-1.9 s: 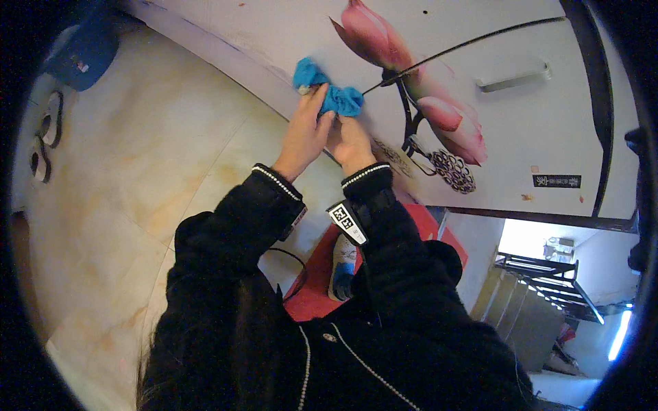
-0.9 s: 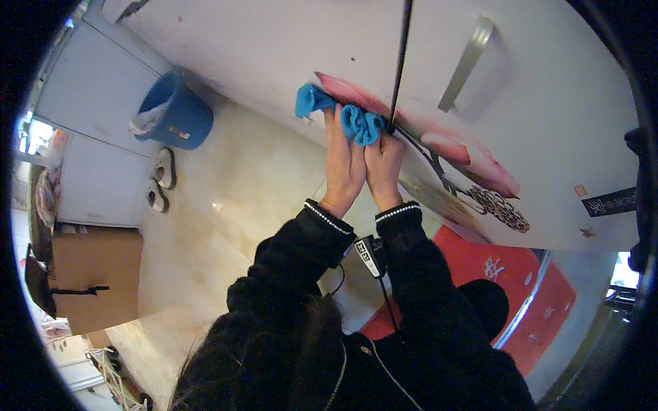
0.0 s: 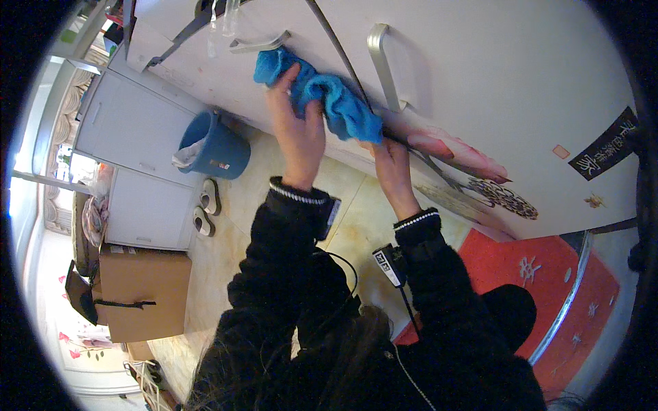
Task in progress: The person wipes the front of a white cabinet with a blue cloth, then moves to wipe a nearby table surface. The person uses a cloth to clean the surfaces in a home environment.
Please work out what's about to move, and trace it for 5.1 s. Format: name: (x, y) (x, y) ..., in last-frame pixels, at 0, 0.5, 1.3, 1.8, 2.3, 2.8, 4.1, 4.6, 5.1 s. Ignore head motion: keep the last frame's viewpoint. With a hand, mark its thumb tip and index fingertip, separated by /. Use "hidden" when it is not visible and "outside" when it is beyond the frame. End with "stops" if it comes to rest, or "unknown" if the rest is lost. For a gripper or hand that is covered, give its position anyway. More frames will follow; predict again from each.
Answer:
blue cloth: (319, 95) (282, 99) (293, 127) (430, 194) (317, 139) (363, 155) (284, 97) (391, 136) (468, 20)
left hand: (307, 100)/(295, 67) (273, 99)/(257, 85) (282, 115)/(287, 115) (404, 178)/(401, 167) (307, 129)/(314, 132) (356, 149)/(361, 144) (283, 102)/(260, 77) (398, 160)/(405, 133) (452, 69)/(467, 17)
right hand: (368, 135)/(362, 138) (374, 126)/(362, 135) (369, 139)/(362, 134) (369, 139)/(364, 137) (372, 139)/(362, 135) (374, 136)/(362, 139) (375, 135)/(360, 135) (407, 142)/(389, 135) (458, 143)/(410, 129)

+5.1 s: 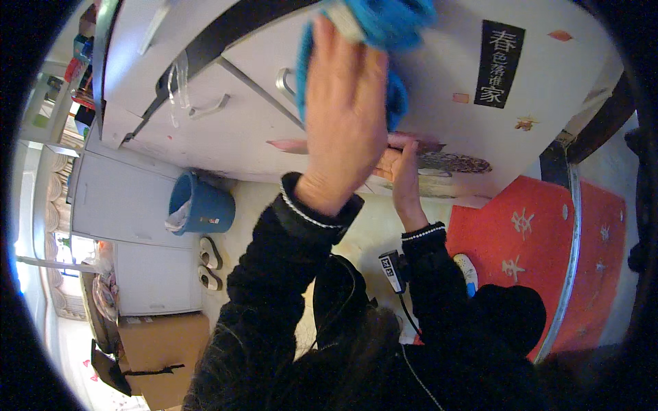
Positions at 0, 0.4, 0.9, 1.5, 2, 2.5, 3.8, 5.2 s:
blue cloth: (378, 31) outside (380, 105) (513, 132) (454, 88) (519, 155) (401, 151) (233, 109)
left hand: (380, 78)/(375, 30) (400, 66)/(391, 9) (368, 131)/(388, 112) (503, 178)/(535, 164) (419, 116)/(453, 99) (501, 186)/(526, 172) (399, 176)/(412, 162) (255, 114)/(228, 97)
right hand: (414, 137)/(370, 139) (454, 135)/(400, 141) (506, 159)/(462, 146) (489, 181)/(481, 151) (511, 180)/(496, 159) (547, 193)/(539, 179) (415, 160)/(423, 155) (359, 140)/(346, 125)

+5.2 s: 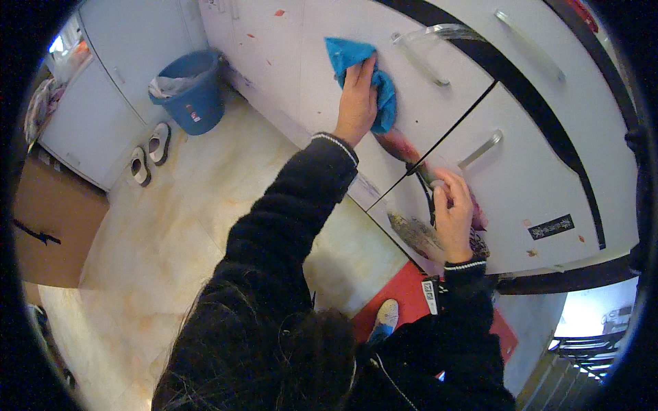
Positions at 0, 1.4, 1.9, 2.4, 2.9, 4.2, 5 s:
blue cloth: (362, 72) (342, 285) (306, 333) (136, 369) (77, 300) (88, 59) outside
left hand: (369, 93)/(374, 63) (335, 299)/(338, 278) (293, 343)/(292, 320) (131, 380)/(124, 353) (69, 310)/(65, 272) (78, 68)/(98, 47) outside
right hand: (441, 189)/(440, 173) (359, 265)/(352, 252) (351, 314)/(340, 305) (575, 375)/(540, 356) unknown

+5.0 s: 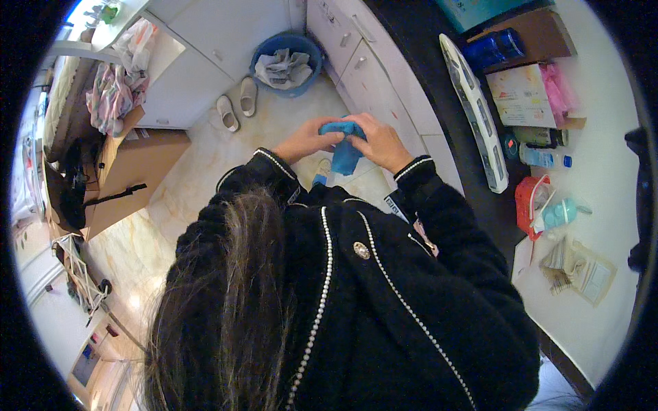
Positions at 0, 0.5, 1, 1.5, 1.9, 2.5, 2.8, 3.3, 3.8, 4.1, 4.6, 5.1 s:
blue cloth: (344, 144) (373, 76) (377, 85) (385, 93) (380, 85) (348, 108) (316, 134) (307, 149) (312, 158) (322, 149) (344, 144) (316, 164)
blue plastic waste bin: (286, 65) (286, 65) (286, 65) (284, 67) (266, 96) (221, 191) (222, 234) (232, 246) (219, 246) (205, 256) (205, 256) hidden
left hand: (341, 136)/(343, 124) (271, 126)/(273, 125) (272, 120)/(270, 117) (272, 104)/(271, 105) (252, 130)/(250, 133) (230, 229)/(233, 231) (255, 259)/(259, 259) (311, 265)/(314, 264) (282, 254)/(283, 252) (257, 232)/(254, 229) (235, 155)/(236, 148) (314, 170)/(313, 139)
right hand: (351, 140)/(347, 120) (382, 74)/(385, 64) (391, 90)/(385, 77) (405, 106)/(389, 83) (396, 91)/(384, 74) (357, 104)/(352, 95) (323, 130)/(317, 123) (313, 145)/(308, 139) (322, 154)/(311, 147) (335, 146)/(323, 137) (353, 135)/(354, 123) (312, 152)/(317, 139)

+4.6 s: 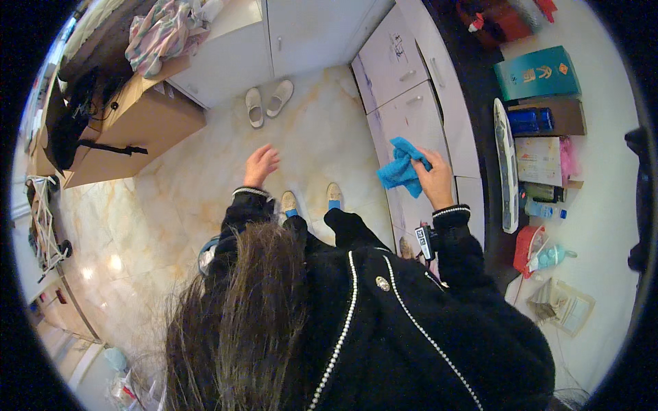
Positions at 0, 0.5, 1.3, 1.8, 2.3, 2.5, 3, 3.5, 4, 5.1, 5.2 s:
blue cloth: (403, 167) (377, 180) (381, 171) (387, 120) (422, 138) (409, 128) (387, 105) (386, 148) (362, 116) (423, 105) (425, 110)
left hand: (270, 151)/(269, 146) (378, 184)/(376, 155) (376, 165)/(376, 153) (381, 114)/(378, 109) (422, 141)/(423, 137) (410, 128)/(410, 124) (386, 99)/(386, 97) (389, 155)/(390, 152) (359, 122)/(359, 118) (415, 99)/(422, 97) (420, 108)/(429, 101)
right hand: (414, 161)/(416, 151) (379, 166)/(383, 156) (387, 169)/(390, 156) (418, 154)/(416, 152) (424, 148)/(421, 149) (411, 137)/(413, 139) (391, 127)/(397, 124) (389, 149)/(396, 149) (377, 145)/(386, 146) (406, 114)/(415, 111) (410, 117)/(419, 114)

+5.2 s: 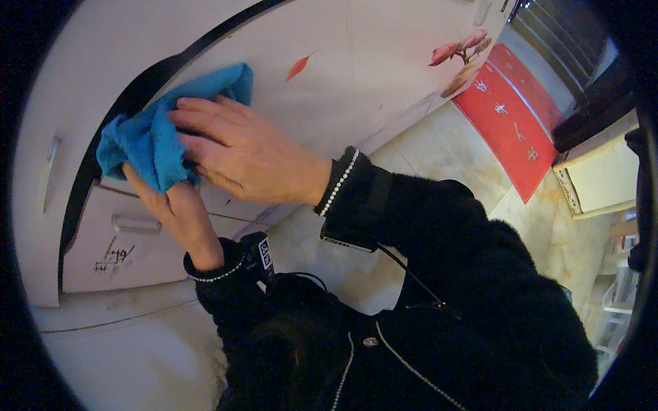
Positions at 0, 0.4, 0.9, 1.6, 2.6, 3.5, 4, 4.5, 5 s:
blue cloth: (159, 132) (375, 30) (342, 125) (317, 178) (347, 131) (191, 91) (130, 144) (143, 112) (116, 176)
left hand: (162, 150)/(142, 133) (362, 52)/(353, 33) (336, 140)/(325, 135) (323, 186)/(315, 185) (346, 156)/(340, 135) (184, 112)/(179, 104) (129, 168)/(105, 149) (162, 138)/(156, 121) (118, 203)/(110, 199)
right hand: (199, 168)/(173, 144) (365, 56)/(374, 42) (342, 131)/(345, 122) (319, 186)/(321, 182) (347, 142)/(342, 135) (221, 110)/(217, 103) (164, 151)/(138, 148) (193, 139)/(172, 137) (161, 168)/(138, 182)

